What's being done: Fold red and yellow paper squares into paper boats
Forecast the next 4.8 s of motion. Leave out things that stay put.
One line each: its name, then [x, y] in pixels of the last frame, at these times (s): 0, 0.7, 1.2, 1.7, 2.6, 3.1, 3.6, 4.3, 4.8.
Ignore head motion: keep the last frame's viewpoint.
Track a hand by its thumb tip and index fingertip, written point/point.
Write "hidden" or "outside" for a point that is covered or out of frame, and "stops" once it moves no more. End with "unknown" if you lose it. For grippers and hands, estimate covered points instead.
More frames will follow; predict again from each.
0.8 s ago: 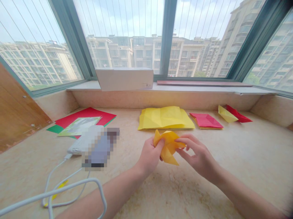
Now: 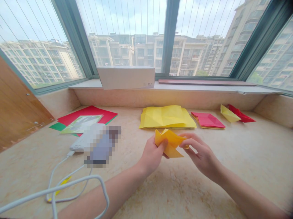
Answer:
golden yellow folded paper boat: [170, 142] [173, 141] [172, 142] [175, 139] [173, 138] [173, 139] [172, 141] [170, 144] [172, 146]
left hand: [170, 138]/[169, 139] [175, 145]/[172, 141] [176, 145]/[173, 141] [175, 143]/[175, 139] [173, 140]/[174, 147] [175, 143]/[175, 147] [174, 142]/[175, 147] [175, 142]/[176, 146] [175, 143]/[175, 148]
right hand: [185, 146]/[181, 149] [182, 148]/[179, 143] [183, 148]/[179, 146] [183, 145]/[182, 139] [182, 148]/[178, 147] [186, 145]/[179, 140] [183, 149]/[174, 147] [185, 150]/[173, 146] [193, 145]/[188, 139]

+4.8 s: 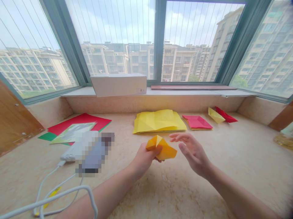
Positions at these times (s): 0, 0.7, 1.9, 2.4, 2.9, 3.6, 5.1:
golden yellow folded paper boat: [163, 148] [166, 158] [164, 147] [169, 151] [171, 155] [172, 161] [165, 157]
left hand: [164, 145]/[166, 151] [171, 154]/[173, 155] [162, 144]/[158, 146] [167, 153]/[162, 147] [171, 160]/[171, 161] [171, 168]/[171, 168] [167, 148]/[167, 149]
right hand: [180, 146]/[175, 141] [168, 153]/[161, 145] [169, 152]/[166, 137] [172, 146]/[170, 135] [172, 146]/[172, 140] [170, 149]/[169, 145] [175, 152]/[171, 136]

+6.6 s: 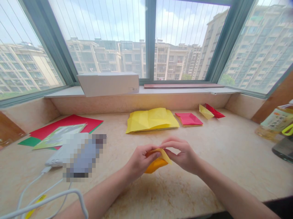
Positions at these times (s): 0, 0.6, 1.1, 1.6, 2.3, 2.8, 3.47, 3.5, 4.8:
golden yellow folded paper boat: [158, 160] [159, 159] [161, 166] [166, 157] [161, 144] [160, 142] [160, 139] [160, 139] [168, 133]
left hand: [161, 154]/[164, 152] [161, 152]/[163, 153] [164, 152]/[162, 150] [162, 150]/[158, 151] [156, 143]/[155, 142] [155, 144]/[154, 143] [156, 147]/[159, 144] [156, 147]/[159, 144] [164, 138]/[165, 141]
right hand: [164, 151]/[159, 149] [164, 147]/[161, 148] [162, 146]/[159, 142] [161, 147]/[160, 141] [164, 144]/[164, 141] [164, 143]/[164, 141] [165, 144]/[163, 142] [165, 143]/[164, 142] [170, 132]/[167, 132]

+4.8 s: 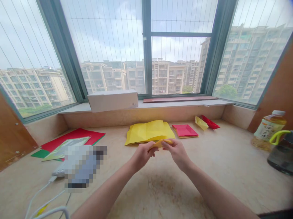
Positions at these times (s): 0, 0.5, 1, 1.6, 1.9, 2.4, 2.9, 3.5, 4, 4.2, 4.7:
golden yellow folded paper boat: [160, 144] [155, 151] [154, 151] [154, 151] [152, 148] [155, 150] [155, 145] [153, 150] stops
left hand: [157, 148]/[158, 152] [149, 152]/[148, 156] [149, 151]/[148, 156] [148, 151]/[146, 158] [146, 149]/[147, 152] [148, 152]/[147, 156] [146, 147]/[144, 157] [151, 149]/[150, 155] [151, 146]/[154, 143] [155, 150]/[157, 145] [154, 149]/[154, 144]
right hand: [161, 142]/[160, 143] [158, 152]/[157, 152] [158, 151]/[158, 155] [159, 149]/[156, 149] [156, 145]/[155, 148] [161, 145]/[160, 148] [164, 143]/[165, 149] [160, 146]/[160, 150] [154, 149]/[153, 149] [155, 149]/[154, 146] [155, 148]/[155, 143]

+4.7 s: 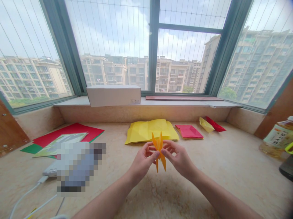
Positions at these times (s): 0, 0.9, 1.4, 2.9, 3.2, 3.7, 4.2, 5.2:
golden yellow folded paper boat: [159, 151] [160, 147] [161, 154] [161, 160] [161, 160] [162, 150] [232, 140] [236, 148]
left hand: [160, 151]/[158, 145] [163, 156]/[158, 146] [156, 157]/[160, 152] [158, 158]/[159, 161] [158, 158]/[158, 162] [154, 152]/[156, 147] [154, 153]/[154, 154] [154, 154]/[154, 158]
right hand: [161, 150]/[160, 144] [164, 148]/[162, 148] [164, 153]/[163, 155] [160, 159]/[161, 162] [159, 159]/[160, 162] [165, 150]/[164, 152] [239, 143]/[236, 146] [184, 136]/[186, 138]

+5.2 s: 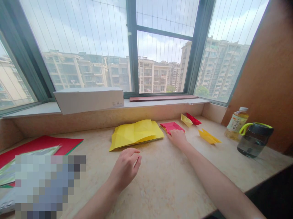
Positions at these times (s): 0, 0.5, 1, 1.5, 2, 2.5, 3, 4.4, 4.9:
creased red paper square: [173, 127] [171, 128] [140, 147] [146, 161] [143, 162] [146, 159] [145, 143] [142, 136] [142, 141]
left hand: [140, 158]/[141, 162] [141, 158]/[142, 162] [139, 150]/[144, 147] [140, 149]/[143, 147] [138, 149]/[139, 144] [137, 147]/[141, 148] [135, 147]/[138, 143] [138, 149]/[134, 148] [140, 149]/[137, 145]
right hand: [168, 134]/[171, 136] [171, 129]/[171, 131] [142, 175]/[139, 175] [154, 143]/[155, 132] [153, 145]/[150, 142] [156, 141]/[152, 141] [159, 139]/[156, 140] [158, 141]/[160, 129] [155, 144]/[155, 136]

